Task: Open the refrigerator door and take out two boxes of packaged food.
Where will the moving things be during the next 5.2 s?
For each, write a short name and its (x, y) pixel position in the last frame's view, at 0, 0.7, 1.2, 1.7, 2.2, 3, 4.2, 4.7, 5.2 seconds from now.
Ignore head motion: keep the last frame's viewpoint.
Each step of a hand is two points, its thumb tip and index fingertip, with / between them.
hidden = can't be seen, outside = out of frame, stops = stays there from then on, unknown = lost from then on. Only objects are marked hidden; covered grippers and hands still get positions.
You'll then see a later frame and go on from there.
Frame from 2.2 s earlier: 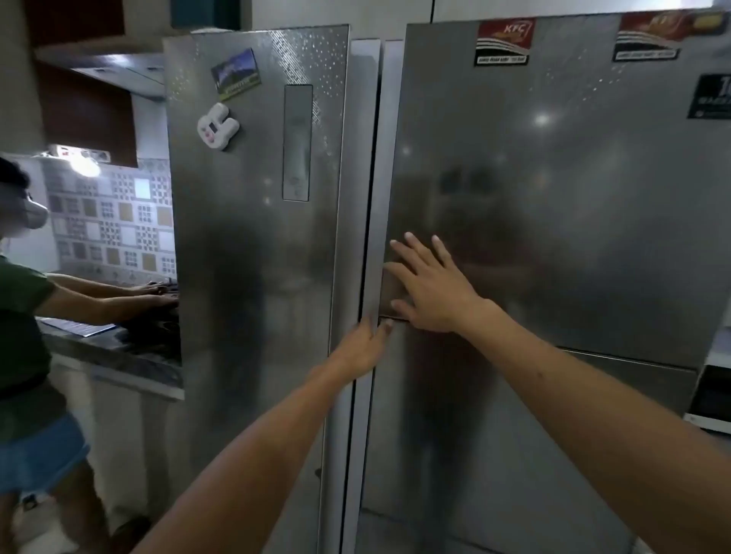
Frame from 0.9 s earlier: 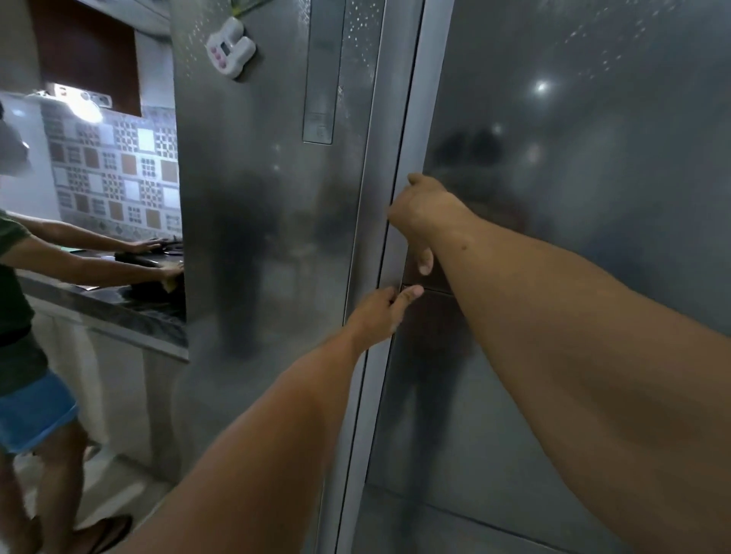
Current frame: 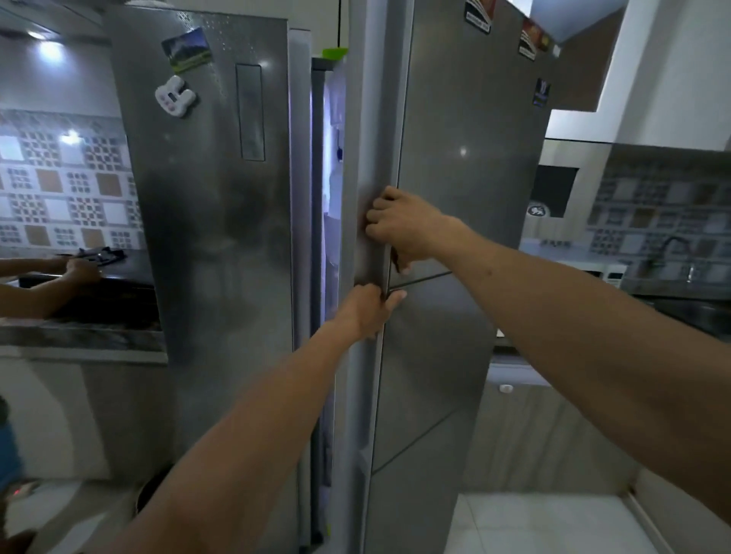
stainless steel refrigerator door: (432, 274) (489, 331) (539, 333) (561, 352) (575, 356) (605, 358) stops
left hand: (400, 299)/(380, 310) (457, 427)/(463, 420) (603, 440)/(599, 442) (720, 424)/(710, 466) (696, 430)/(702, 433) (427, 307)/(439, 284) (392, 256)/(377, 249) (411, 250)/(403, 241) (408, 258)/(390, 251)
right hand: (403, 271)/(382, 238) (507, 313)/(539, 317) (671, 296)/(698, 302) outside outside (484, 206)/(492, 197) (415, 266)/(428, 269) (416, 259)/(433, 259) (409, 266)/(428, 261)

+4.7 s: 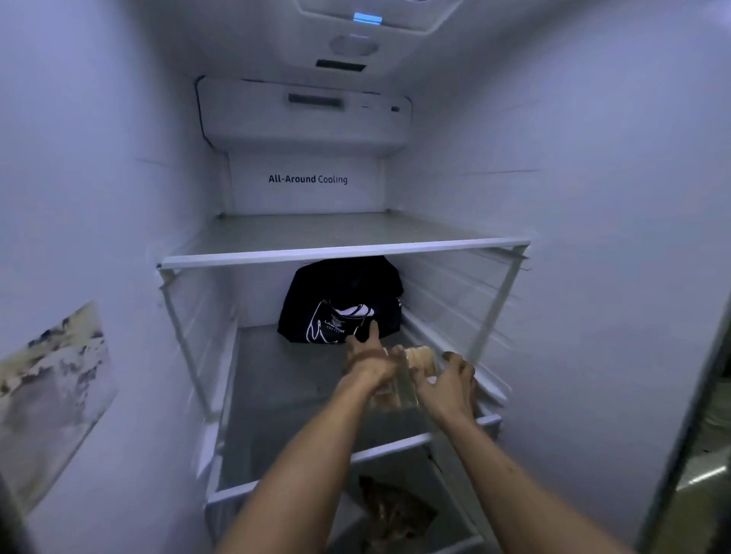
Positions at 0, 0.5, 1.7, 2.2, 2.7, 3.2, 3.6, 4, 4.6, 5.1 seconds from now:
clear plastic food box: (388, 383) (376, 382) outside hidden hidden hidden hidden hidden outside outside
clear plastic food box: (421, 368) (419, 367) outside hidden hidden hidden hidden hidden outside outside
left hand: (399, 346)/(374, 324) (392, 362)/(347, 345) outside unknown
right hand: (415, 367)/(445, 356) (401, 381)/(433, 360) outside unknown

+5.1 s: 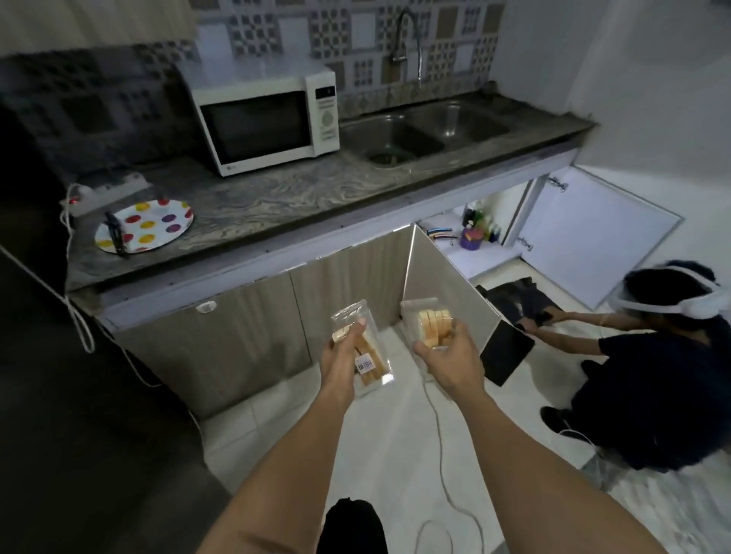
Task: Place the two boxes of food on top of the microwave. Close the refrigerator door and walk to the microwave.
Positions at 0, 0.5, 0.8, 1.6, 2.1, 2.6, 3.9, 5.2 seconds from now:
clear plastic food box: (361, 348) (312, 219) (282, 140) (250, 53) (248, 49) (247, 47) (254, 35) hidden
clear plastic food box: (429, 332) (363, 202) (330, 123) (286, 38) (275, 36) (274, 38) (279, 30) hidden
left hand: (367, 321)/(356, 330) (314, 196)/(305, 213) (276, 114)/(275, 142) (229, 33)/(239, 60) (231, 30)/(241, 63) (244, 35)/(244, 55) (186, 88)/(154, 94) unknown
right hand: (413, 343)/(439, 328) (347, 225)/(370, 207) (314, 137)/(336, 133) (270, 52)/(288, 49) (261, 44)/(279, 59) (266, 49)/(273, 58) (222, 72)/(218, 70) outside

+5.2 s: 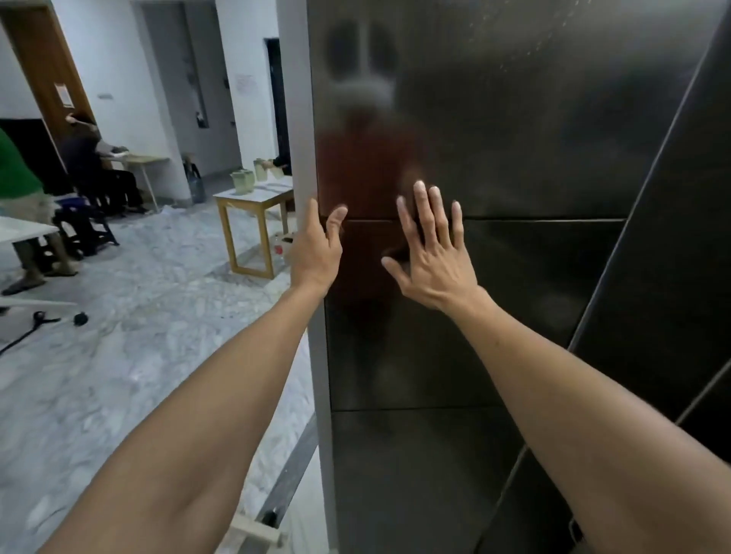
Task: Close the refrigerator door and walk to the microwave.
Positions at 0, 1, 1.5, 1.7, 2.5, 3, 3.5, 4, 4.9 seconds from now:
stainless steel refrigerator door: (480, 251) (496, 232) (530, 221) (548, 225) (680, 246) (722, 274) (715, 283) (647, 268) (647, 268)
left hand: (338, 209)/(314, 198) (366, 180)/(364, 188) (404, 160)/(409, 175) (423, 157)/(428, 172) (504, 157)/(512, 171) (523, 159)/(530, 176) (524, 162)/(532, 180) (520, 225)/(522, 222) (653, 505)/(695, 512)
right hand: (390, 259)/(410, 200) (392, 229)/(405, 183) (421, 208)/(430, 171) (434, 203)/(443, 169) (501, 199)/(511, 167) (517, 201)/(528, 170) (518, 208)/(528, 173) (517, 247)/(533, 218) outside

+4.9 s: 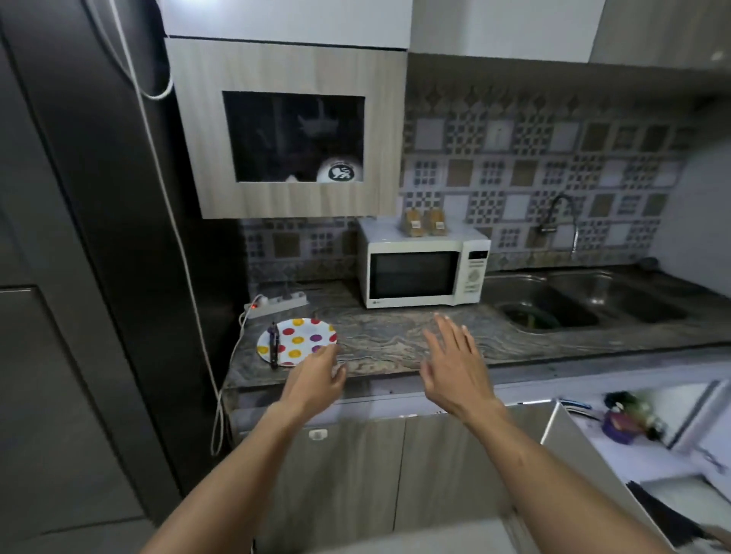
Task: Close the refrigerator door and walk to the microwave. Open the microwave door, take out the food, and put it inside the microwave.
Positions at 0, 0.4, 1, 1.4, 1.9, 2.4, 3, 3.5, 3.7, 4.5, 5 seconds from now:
white microwave door with dark window: (413, 274) (413, 274) (413, 274) (413, 274) (413, 274) (410, 276) (414, 276) (421, 270) (419, 273) (427, 280) (405, 293)
left hand: (346, 363)/(342, 348) (406, 317)/(401, 306) (436, 290)/(432, 284) (461, 275)/(451, 270) (478, 266)/(464, 264) (471, 262)/(459, 269) (472, 264)/(463, 273) (433, 250)/(429, 234) (422, 255)/(421, 238) (436, 249)/(422, 254) (401, 260)/(393, 258)
right hand: (424, 359)/(427, 326) (462, 318)/(468, 295) (468, 280)/(476, 263) (475, 251)/(480, 238) (463, 243)/(465, 232) (460, 245)/(464, 232) (461, 248)/(464, 234) (462, 247)/(464, 233) (462, 248)/(465, 233) (465, 266)/(459, 252) (423, 284)/(411, 271)

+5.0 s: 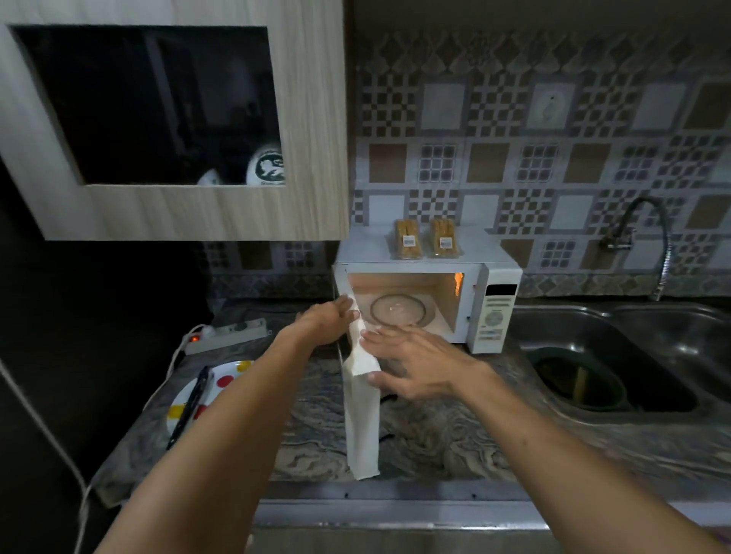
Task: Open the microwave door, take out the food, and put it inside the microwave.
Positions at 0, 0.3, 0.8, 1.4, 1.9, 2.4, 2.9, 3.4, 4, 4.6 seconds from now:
clear plastic food box: (408, 239) (408, 239) (408, 239) (414, 237) (406, 240) (402, 254) (401, 345) (401, 378) (405, 383) (405, 386)
clear plastic food box: (444, 238) (444, 238) (444, 238) (446, 235) (441, 238) (447, 253) (460, 350) (448, 373) stops
white microwave door with dark window: (356, 366) (324, 369) (325, 352) stops
left hand: (356, 310)/(351, 301) (325, 315)/(318, 305) (372, 278)/(356, 248) (423, 235)/(396, 210) (424, 240)/(388, 213) (420, 260)/(394, 234) (420, 347)/(390, 317) (417, 377)/(393, 355) (406, 379)/(373, 368) (406, 426)/(393, 408)
right hand: (368, 372)/(360, 337) (319, 377)/(313, 340) (417, 280)/(413, 273) (443, 230)/(460, 219) (426, 233)/(449, 214) (431, 254)/(455, 234) (443, 350)/(467, 330) (433, 376)/(449, 354) (432, 378)/(441, 354) (411, 412)/(409, 417)

